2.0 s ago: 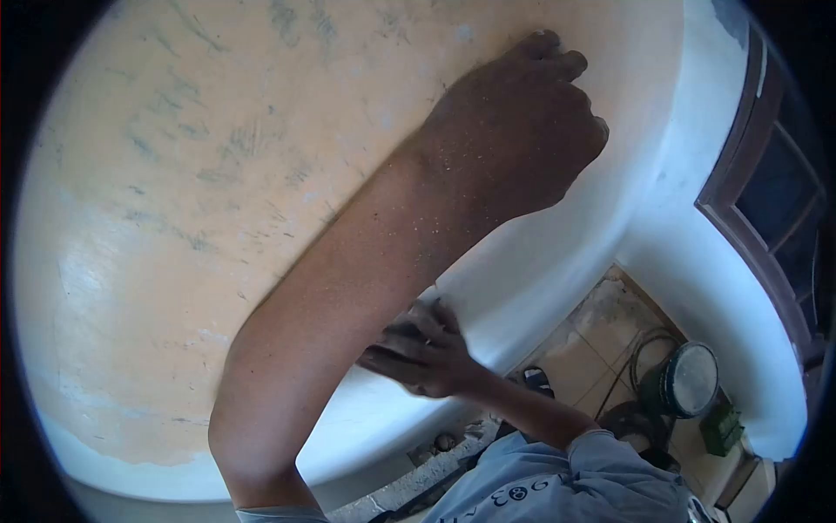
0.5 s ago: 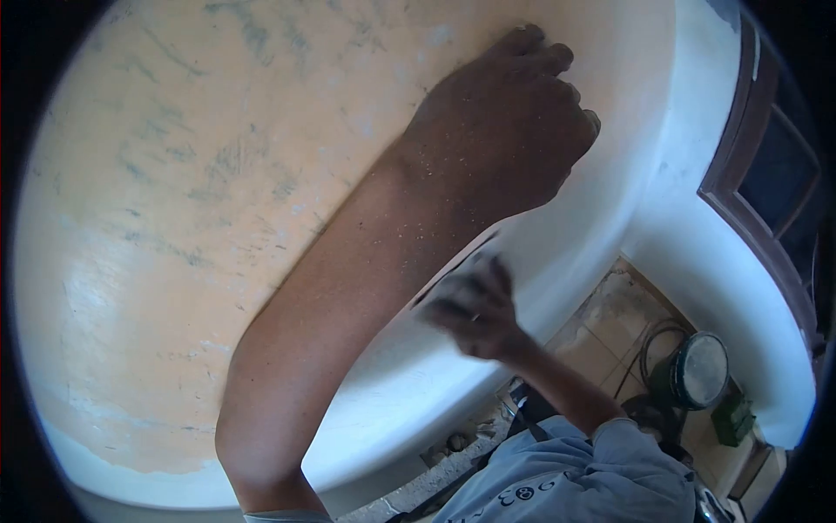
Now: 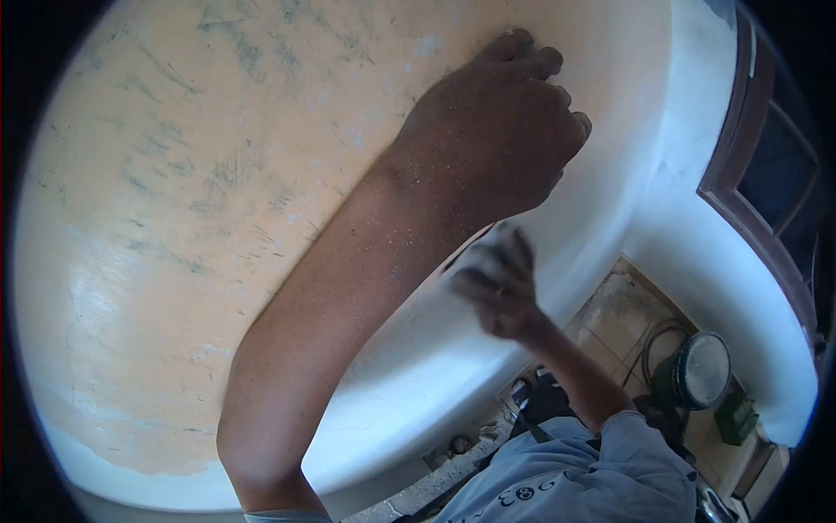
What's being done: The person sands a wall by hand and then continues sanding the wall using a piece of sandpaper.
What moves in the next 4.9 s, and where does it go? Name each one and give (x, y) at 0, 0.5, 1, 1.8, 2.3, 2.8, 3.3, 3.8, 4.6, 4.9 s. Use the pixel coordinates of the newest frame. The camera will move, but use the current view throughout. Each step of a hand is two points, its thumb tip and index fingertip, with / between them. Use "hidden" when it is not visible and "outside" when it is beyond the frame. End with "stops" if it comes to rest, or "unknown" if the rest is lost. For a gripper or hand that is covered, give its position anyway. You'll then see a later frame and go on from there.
piece of sandpaper: (481, 251) (475, 261) (492, 249) (544, 222) (507, 241) (504, 247) (507, 251) (546, 221) (490, 266) (538, 232)
left hand: (550, 131)/(538, 128) (547, 134)/(534, 135) (546, 135)/(535, 136) (545, 137)/(531, 143) (540, 136)/(528, 137) (555, 144)/(547, 131) (553, 155)/(545, 142) (548, 150)/(541, 141) (545, 153)/(532, 158) (544, 139)/(537, 146)
right hand: (482, 288)/(466, 258) (465, 303)/(444, 287) (481, 298)/(463, 268) (535, 240)/(533, 202) (490, 292)/(482, 251) (486, 296)/(475, 259) (490, 296)/(476, 260) (534, 235)/(527, 200) (480, 310)/(466, 278) (521, 261)/(524, 220)

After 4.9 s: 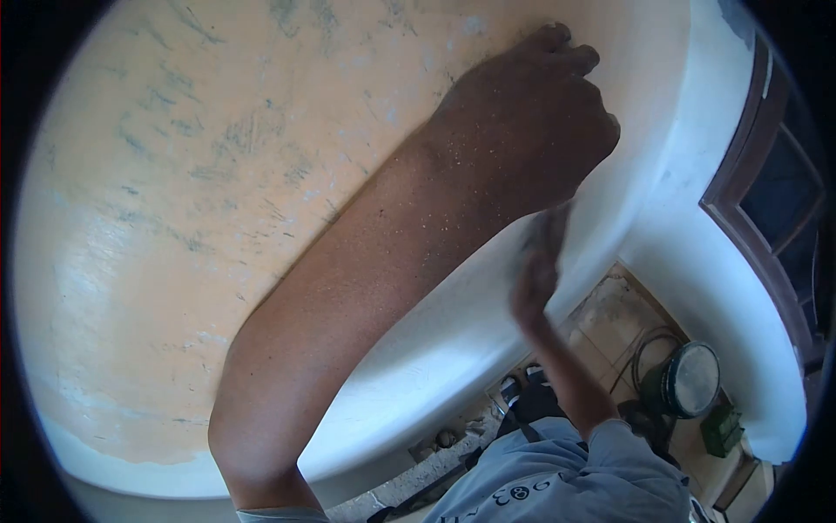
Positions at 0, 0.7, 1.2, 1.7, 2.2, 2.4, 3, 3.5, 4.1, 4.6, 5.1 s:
piece of sandpaper: (549, 225) (480, 287) (510, 254) (559, 200) (572, 178) (607, 155) (532, 213) (559, 201) (506, 254) (525, 214) (387, 319)
left hand: (572, 129)/(563, 136) (576, 120)/(564, 122) (543, 176)/(573, 125) (548, 176)/(581, 124) (557, 155)/(589, 118) (566, 145)/(591, 115) (574, 130)/(593, 108) (568, 130)/(594, 109) (568, 142)/(588, 116) (451, 262)/(475, 207) (349, 285)/(395, 224)
right hand: (529, 253)/(536, 212) (465, 316)/(452, 301) (492, 298)/(486, 269) (542, 236)/(544, 202) (548, 213)/(553, 186) (598, 176)/(603, 146) (516, 262)/(512, 227) (537, 247)/(544, 201) (489, 303)/(481, 272) (501, 272)/(495, 235) (379, 374)/(356, 362)

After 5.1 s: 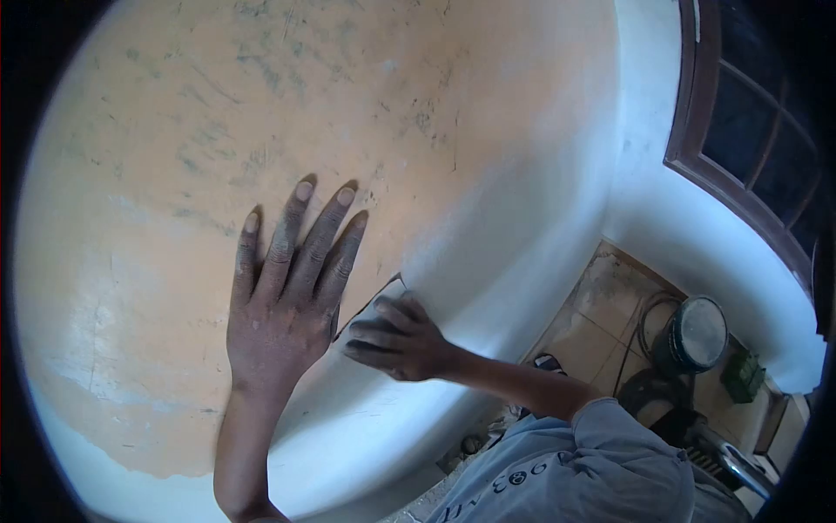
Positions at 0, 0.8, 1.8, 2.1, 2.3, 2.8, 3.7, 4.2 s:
piece of sandpaper: (374, 311) (474, 219) (480, 210) (392, 299) (481, 212) (462, 225) (478, 209) (471, 222)
left hand: (331, 271)/(355, 221) (328, 291)/(340, 249) (327, 289)/(341, 250) (332, 289)/(347, 250) (337, 290)/(349, 252) (336, 293)/(344, 256) (339, 298)/(349, 263) (330, 302)/(346, 268)
right hand: (375, 360)/(353, 351) (463, 252)/(464, 220) (464, 245)/(466, 213) (389, 341)/(374, 331) (470, 245)/(472, 213) (448, 263)/(446, 229) (458, 257)/(454, 226) (455, 259)/(455, 228)

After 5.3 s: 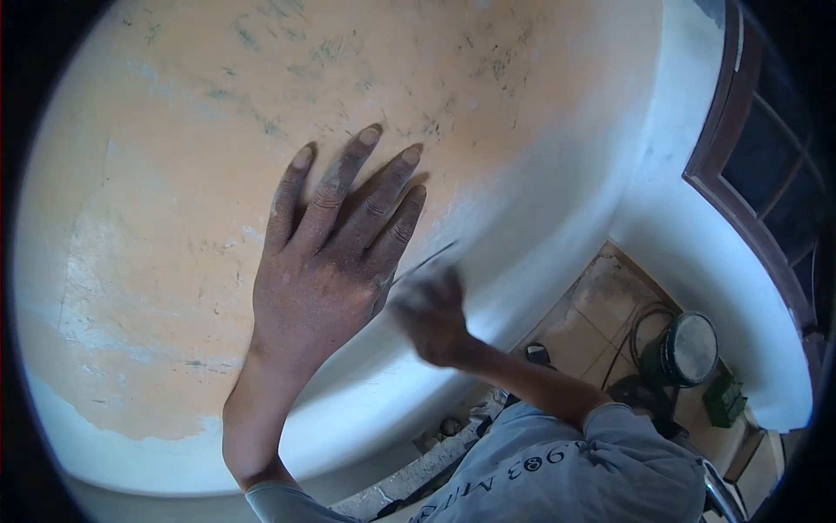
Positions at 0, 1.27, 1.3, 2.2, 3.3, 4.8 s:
piece of sandpaper: (426, 271) (511, 198) (521, 194) (484, 220) (474, 225) (385, 304)
left hand: (392, 235)/(407, 200) (372, 253)/(389, 221) (371, 254)/(387, 222) (365, 260)/(384, 227) (361, 266)/(380, 233) (347, 272)/(372, 236)
right hand: (404, 322)/(388, 307) (483, 245)/(482, 213) (498, 232)/(498, 199) (464, 262)/(460, 233) (454, 272)/(456, 232) (359, 365)/(343, 348)

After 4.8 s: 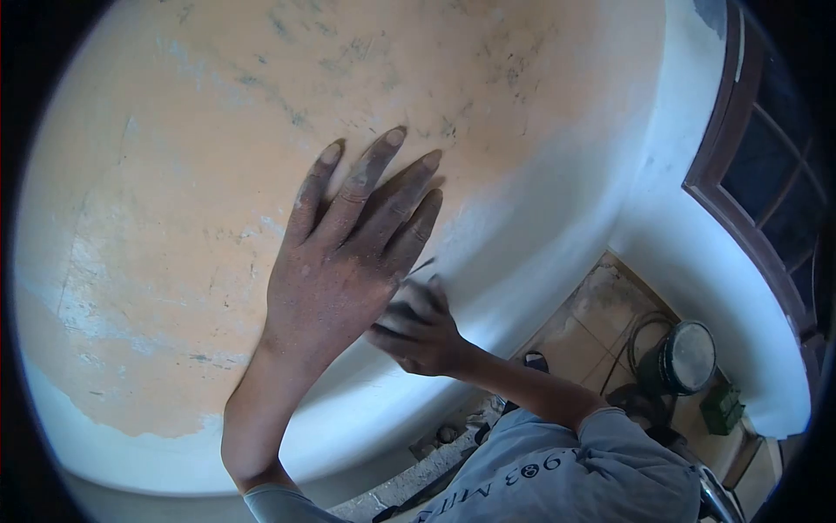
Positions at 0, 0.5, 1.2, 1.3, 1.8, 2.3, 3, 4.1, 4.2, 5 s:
piece of sandpaper: (415, 285) (398, 299) (511, 228) (459, 270) (473, 250) (501, 207) (564, 164) (616, 115) (591, 136) (600, 139)
left hand: (400, 236)/(428, 202) (395, 229)/(431, 194) (404, 225)/(434, 193) (399, 230)/(432, 197) (400, 231)/(426, 200) (404, 231)/(427, 202) (446, 214)/(459, 185) (475, 200)/(483, 147) (475, 201)/(486, 146) (584, 112)/(598, 83)
right hand: (386, 348)/(370, 330) (378, 360)/(360, 351) (476, 278)/(476, 248) (426, 317)/(421, 292) (436, 301)/(433, 270) (477, 244)/(478, 215) (555, 193)/(549, 164) (605, 137)/(606, 118) (579, 159)/(582, 136) (584, 156)/(587, 137)

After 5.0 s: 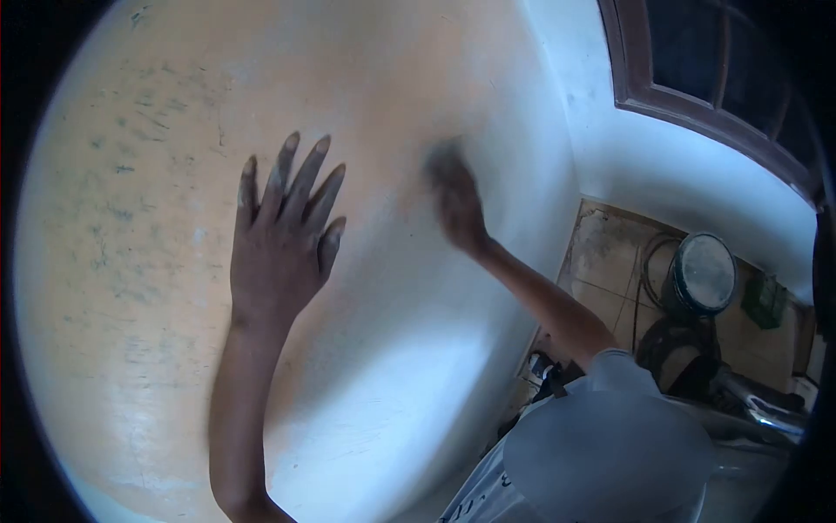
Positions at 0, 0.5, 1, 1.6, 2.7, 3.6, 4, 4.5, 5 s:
piece of sandpaper: (444, 162) (462, 135) (493, 110) (465, 144) (464, 167) (495, 206) (496, 312) (283, 491) (394, 304)
left hand: (339, 221)/(339, 168) (392, 132)/(393, 87) (408, 114)/(406, 71) (447, 65)/(442, 31) (445, 64)/(436, 37) (452, 143)/(426, 123) (486, 305)/(489, 299) (306, 478)/(283, 478) (414, 324)/(395, 294)
right hand: (436, 194)/(427, 173) (453, 170)/(445, 146) (482, 128)/(480, 110) (458, 165)/(450, 144) (471, 194)/(456, 179) (523, 171)/(495, 175) (493, 279)/(483, 282) (428, 234)/(408, 206) (235, 317)/(210, 301)

